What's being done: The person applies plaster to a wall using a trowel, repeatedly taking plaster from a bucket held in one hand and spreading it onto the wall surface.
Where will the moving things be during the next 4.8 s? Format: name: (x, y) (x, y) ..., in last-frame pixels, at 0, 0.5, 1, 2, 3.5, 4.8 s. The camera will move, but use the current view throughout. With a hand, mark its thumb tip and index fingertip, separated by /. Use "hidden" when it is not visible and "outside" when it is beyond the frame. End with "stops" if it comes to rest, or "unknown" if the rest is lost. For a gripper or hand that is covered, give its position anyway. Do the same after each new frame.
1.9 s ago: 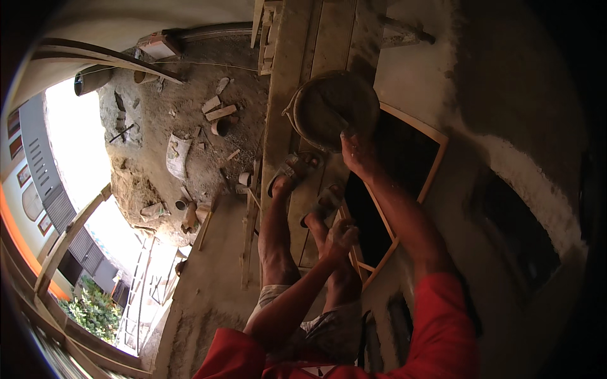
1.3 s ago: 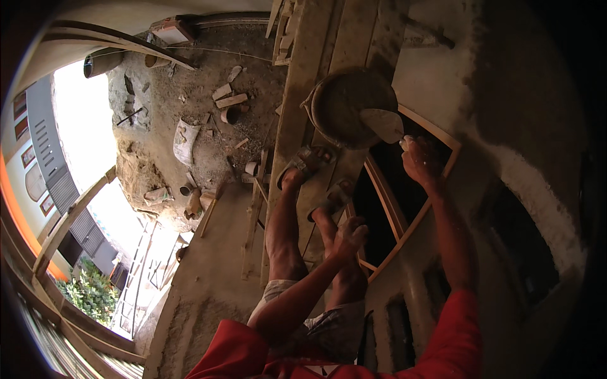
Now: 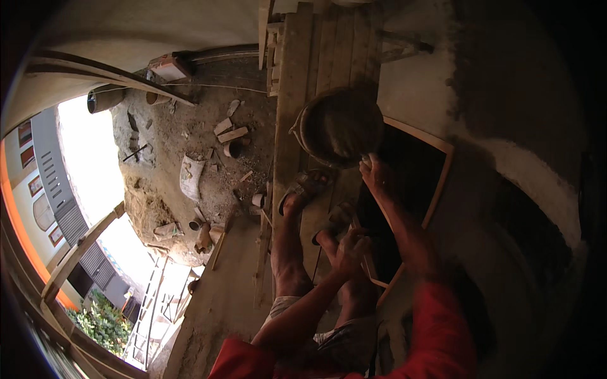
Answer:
pointed metal trowel with wooden handle: (357, 152) (541, 200) hidden (399, 203) (570, 227) (563, 286)
left hand: (364, 239)/(363, 230) (347, 231)/(349, 219) (249, 222)/(243, 207) (358, 273)/(358, 260) (353, 252)/(352, 237) (353, 258)/(354, 245)
right hand: (363, 162)/(369, 156) (535, 260)/(547, 239) unknown

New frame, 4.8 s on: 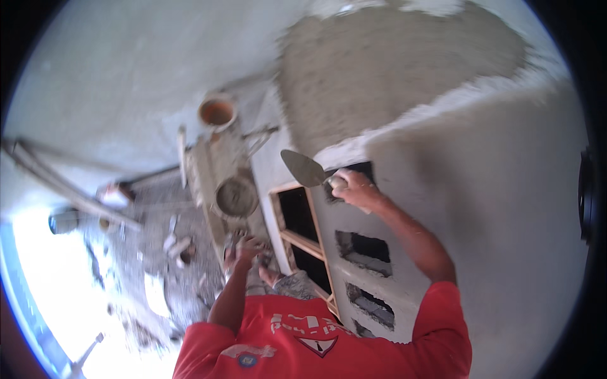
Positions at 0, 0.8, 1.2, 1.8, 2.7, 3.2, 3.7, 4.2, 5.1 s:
pointed metal trowel with wooden handle: (311, 171) (254, 198) (241, 202) (240, 193) (539, 50) (491, 96) (309, 228) (312, 270) (297, 247)
left hand: (256, 242)/(256, 237) (266, 258)/(267, 255) (264, 259)/(266, 256) (255, 256)/(257, 253) (222, 239)/(219, 231) (227, 228)/(225, 222) (249, 263)/(244, 250) (249, 240)/(248, 231) (228, 219)/(225, 215)
right hand: (335, 192)/(334, 180) (257, 206)/(258, 203) (245, 212)/(247, 206) (255, 207)/(257, 199) (555, 82)/(551, 80) (510, 133)/(513, 118) (320, 247)/(323, 239) (322, 286)/(323, 288) (304, 261)/(309, 256)

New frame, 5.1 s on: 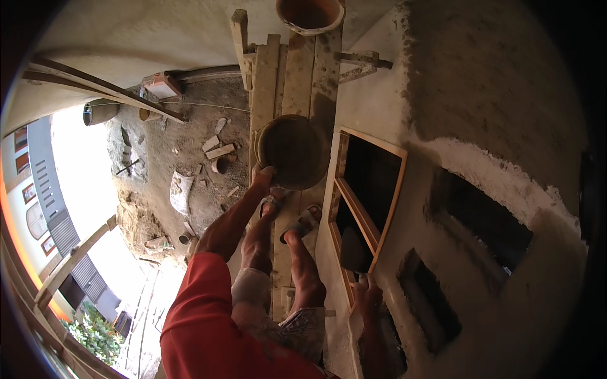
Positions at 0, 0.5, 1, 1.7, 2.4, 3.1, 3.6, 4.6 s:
pointed metal trowel with wooden handle: (355, 256) (352, 227) (384, 288) hidden hidden (445, 356) hidden hidden
dark plaster bucket: (293, 152) (296, 230) (353, 307) (343, 340) (321, 340) hidden outside (358, 366)
left hand: (272, 173)/(269, 164) (261, 250)/(262, 228) (273, 316)/(275, 288) (260, 338)/(252, 302) (243, 338)/(238, 292) outside outside/(349, 358) (269, 359)/(271, 312)
right hand: (357, 282)/(365, 274) (367, 255)/(369, 245) (392, 317)/(409, 293) unknown

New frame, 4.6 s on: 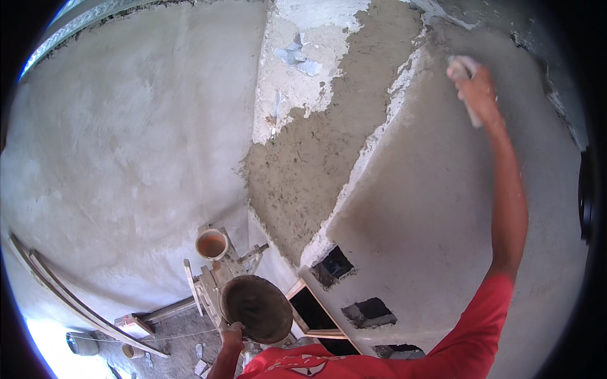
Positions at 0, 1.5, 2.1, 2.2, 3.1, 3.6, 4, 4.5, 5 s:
pointed metal trowel with wooden handle: (432, 49) (309, 278) (271, 61) (282, 32) (300, 231) (290, 267) (289, 256) (268, 207) (326, 109)
dark plaster bucket: (257, 309) (290, 284) (251, 269) (247, 269) (273, 256) (281, 250) (271, 246) (256, 244) (238, 251)
left hand: (242, 326)/(235, 311) (270, 300)/(267, 289) (233, 286)/(230, 270) (230, 286)/(226, 270) (252, 267)/(252, 256) (261, 259)/(262, 242) (250, 258)/(252, 244) (237, 256)/(236, 244) (220, 269)/(219, 253)
right hand: (448, 70)/(452, 61) (335, 292)/(332, 278) (320, 73)/(316, 66) (329, 42)/(323, 42) (330, 240)/(324, 230) (304, 274)/(303, 267) (307, 270)/(309, 259) (298, 219)/(299, 205) (346, 109)/(352, 107)

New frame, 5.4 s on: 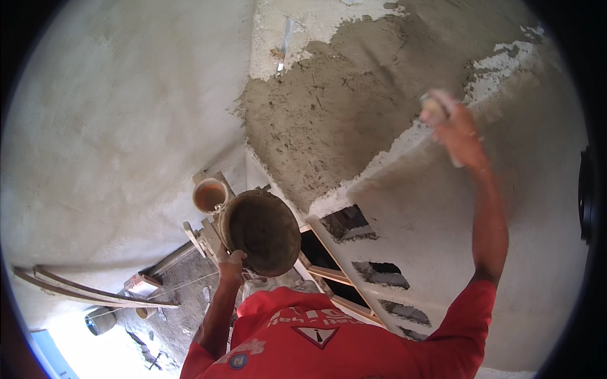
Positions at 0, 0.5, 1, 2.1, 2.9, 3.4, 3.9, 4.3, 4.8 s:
pointed metal trowel with wooden handle: (398, 83) (311, 200) (302, 239) (288, 104) (394, 147) (327, 209) (341, 224) (314, 249) (326, 239)
dark plaster bucket: (260, 233) (280, 228) (290, 227) (258, 226) (270, 234) (302, 231) (306, 238) (314, 235) (316, 239)
left hand: (242, 255)/(238, 235) (258, 247)/(256, 224) (270, 246)/(268, 222) (238, 251)/(233, 231) (251, 252)/(246, 233) (277, 250)/(277, 223) (284, 249)/(283, 227) (292, 253)/(292, 228) (292, 258)/(289, 233)
right hand: (422, 113)/(426, 98) (343, 214)/(339, 204) (314, 249)/(310, 236) (364, 139)/(357, 107) (411, 158)/(414, 138) (353, 225)/(347, 214) (373, 241)/(367, 230) (325, 264)/(323, 250) (350, 257)/(350, 242)

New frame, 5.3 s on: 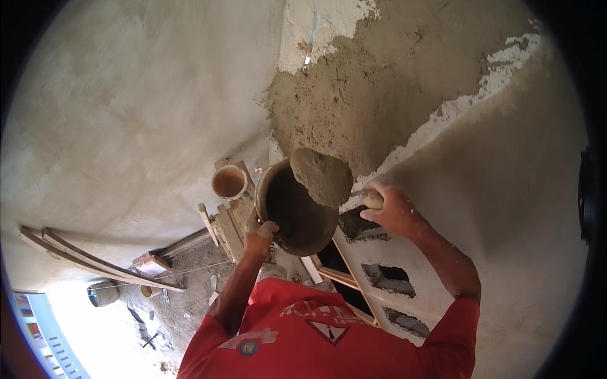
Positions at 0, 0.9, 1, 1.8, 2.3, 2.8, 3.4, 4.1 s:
pointed metal trowel with wooden handle: (332, 184) (427, 29) (392, 74) (313, 200) (311, 199) (306, 158) (336, 23) (330, 151)
dark plaster bucket: (296, 208) (255, 194) (261, 191) (303, 176) (301, 174) (284, 166) (254, 174) (281, 170)
left hand: (275, 224)/(273, 203) (235, 209)/(234, 192) (240, 205)/(242, 187) (274, 186)/(280, 161) (272, 184)/(278, 160) (255, 182)/(257, 161) (231, 191)/(230, 172) (254, 181)/(257, 162)
right hand: (364, 211)/(368, 190) (425, 51)/(432, 48) (406, 99)/(405, 90) (324, 214)/(322, 206) (329, 215)/(332, 204) (337, 181)/(340, 165) (370, 30)/(376, 30) (365, 157)/(362, 147)

